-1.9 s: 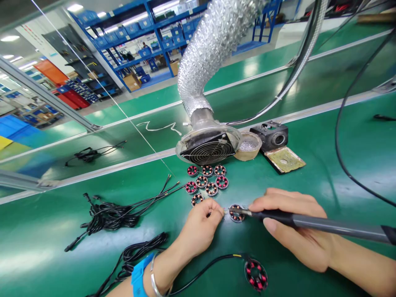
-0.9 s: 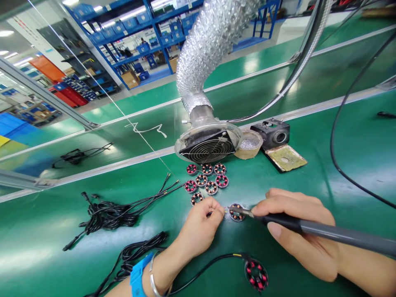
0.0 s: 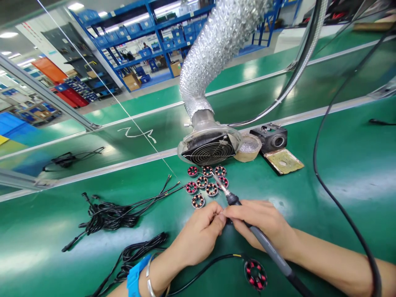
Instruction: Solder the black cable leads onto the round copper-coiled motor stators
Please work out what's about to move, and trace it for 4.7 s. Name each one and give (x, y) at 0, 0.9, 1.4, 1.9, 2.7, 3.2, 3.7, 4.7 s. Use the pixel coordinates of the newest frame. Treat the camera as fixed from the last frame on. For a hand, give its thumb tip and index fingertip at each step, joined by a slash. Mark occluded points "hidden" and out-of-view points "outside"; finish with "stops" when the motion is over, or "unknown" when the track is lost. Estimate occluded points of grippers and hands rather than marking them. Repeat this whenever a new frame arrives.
soldering iron with gray handle: (255, 230) (256, 234) (255, 227) (284, 230) (302, 236) (307, 237) (310, 223) (310, 214)
round copper-coiled stator: (230, 218) (231, 214) (231, 212) (237, 212) stops
left hand: (225, 215)/(222, 227) (228, 213)/(220, 226) (224, 211)/(218, 221) (225, 210)/(220, 221) (227, 210)/(221, 222) (227, 210)/(221, 222) (225, 212)/(223, 223) (223, 214)/(220, 219)
right hand: (238, 216)/(226, 216) (239, 221)/(225, 213) (237, 216)/(225, 207) (255, 218)/(238, 200) (268, 230)/(255, 228) (273, 230)/(258, 226) (271, 216)/(258, 212) (266, 185)/(261, 173)

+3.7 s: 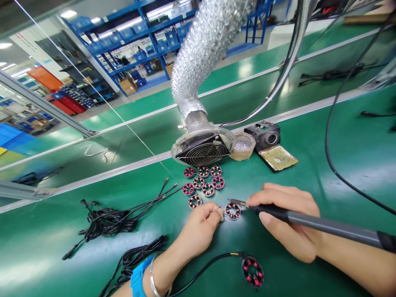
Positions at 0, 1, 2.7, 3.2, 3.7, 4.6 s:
soldering iron with gray handle: (300, 219) (301, 210) (254, 231) (208, 212) (163, 194) hidden
round copper-coiled stator: (233, 210) (233, 210) (241, 244) hidden hidden hidden
bundled black cables: (137, 256) (137, 256) (137, 256) (149, 296) (42, 224) (87, 153)
thin silver solder wire: (125, 123) (125, 123) (154, 173) (87, 130) (62, 152) (18, 191)
left hand: (222, 211)/(220, 222) (219, 214)/(217, 219) (151, 232)/(161, 221) outside (18, 247)/(21, 233) (29, 232)/(50, 232)
right hand: (264, 213)/(251, 211) (259, 183)/(253, 171) (245, 239)/(241, 236) unknown

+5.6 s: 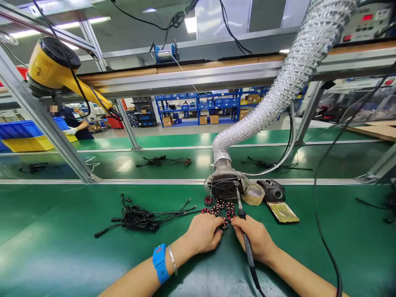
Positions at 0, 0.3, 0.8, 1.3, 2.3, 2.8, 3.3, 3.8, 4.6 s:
soldering iron with gray handle: (246, 239) (241, 248) (237, 258) (240, 260) (238, 262) (239, 262) (240, 261) (241, 260) (241, 255)
round copper-coiled stator: (225, 223) (226, 240) (224, 252) (226, 255) (226, 254) (226, 254) (226, 254) (229, 255) (231, 256)
round copper-coiled stator: hidden (215, 228) (211, 239) (218, 232) stops
thin silver solder wire: (187, 186) (207, 190) (196, 170) (193, 171) (186, 166) (187, 166) (191, 167) (191, 165) (168, 169)
left hand: (220, 233)/(224, 227) (213, 234)/(218, 234) (215, 241)/(212, 251) (219, 249)/(217, 256) (219, 248)/(214, 255) (214, 251)/(213, 259) (219, 245)/(218, 254) (215, 241)/(217, 252) (159, 217)/(158, 216)
right hand: (240, 227)/(232, 225) (238, 247)/(227, 237) (229, 260)/(221, 244) (231, 265)/(224, 247) (231, 264)/(223, 248) (231, 263)/(223, 248) (232, 264)/(222, 247) (234, 264)/(224, 247) (235, 265)/(227, 244)

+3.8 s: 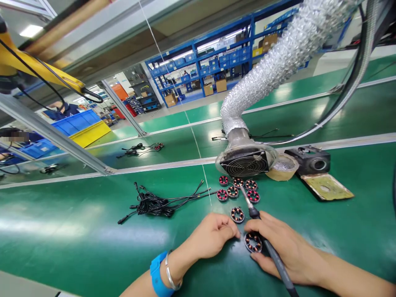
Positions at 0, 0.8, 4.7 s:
soldering iron with gray handle: (270, 247) (268, 240) (327, 215)
round copper-coiled stator: (253, 242) (255, 241) (265, 243)
coiled black cable: hidden (163, 212) (160, 272)
pile of black cables: (153, 205) (153, 205) (146, 200)
thin silver solder wire: (196, 144) (171, 152) (223, 160)
left hand: (235, 228)/(238, 239) (171, 203)/(171, 202) (183, 192)/(186, 188)
right hand: (261, 250)/(246, 234) (261, 248)/(249, 229) (291, 221)/(295, 212)

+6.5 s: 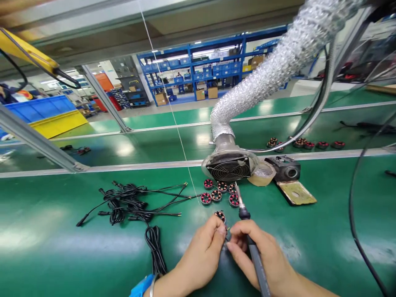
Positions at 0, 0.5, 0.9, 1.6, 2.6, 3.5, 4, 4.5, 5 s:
soldering iron with gray handle: (254, 249) (256, 243) (252, 253) (253, 250) (263, 246) (304, 249) (303, 252) (301, 262) (302, 265)
round copper-coiled stator: hidden hidden hidden (232, 242) (241, 238) stops
coiled black cable: (155, 247) (150, 244) (148, 243) (152, 238) (163, 229) (165, 225) (167, 223) (169, 222) (170, 221)
thin silver solder wire: (182, 144) (185, 146) (184, 149) (186, 149) (185, 148) (189, 150) (189, 153) stops
left hand: (225, 225)/(225, 239) (225, 228)/(224, 242) (227, 236)/(228, 247) (227, 238)/(229, 246) (224, 227)/(222, 236) stops
right hand: (236, 242)/(234, 237) (236, 234)/(233, 225) (237, 239)/(228, 237) (238, 240)/(229, 235) (247, 241)/(235, 227) (270, 237)/(264, 234) (269, 240)/(263, 235) (269, 251)/(259, 243) (274, 255)/(261, 246)

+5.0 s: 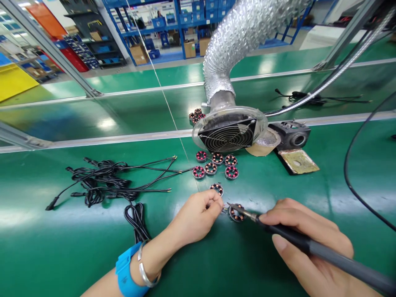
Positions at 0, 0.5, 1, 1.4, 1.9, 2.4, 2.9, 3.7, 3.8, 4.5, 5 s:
soldering iron with gray handle: (316, 248) (283, 235) (262, 236) (260, 236) (258, 227) (301, 239) (318, 246) (325, 255) (325, 255) (259, 242) (264, 244)
thin silver solder wire: (173, 120) (170, 119) (157, 114) (161, 113) (158, 111) (153, 105) (153, 106) (155, 108) (155, 107) (155, 105) (160, 107)
left hand: (221, 203)/(218, 213) (225, 206)/(220, 218) (224, 211)/(222, 221) (227, 213)/(221, 223) (222, 209)/(218, 217) (221, 208)/(218, 215) (222, 208)/(218, 216) (223, 208)/(219, 216) (223, 208)/(219, 216) (224, 213)/(220, 228) (227, 213)/(223, 225)
right hand: (277, 234)/(264, 226) (255, 216)/(245, 203) (243, 219)/(229, 217) (240, 218)/(229, 215) (237, 213)/(227, 205) (260, 216)/(250, 196) (280, 234)/(267, 228) (288, 240)/(272, 233) (288, 241)/(272, 232) (239, 220)/(228, 222) (240, 223)/(230, 220)

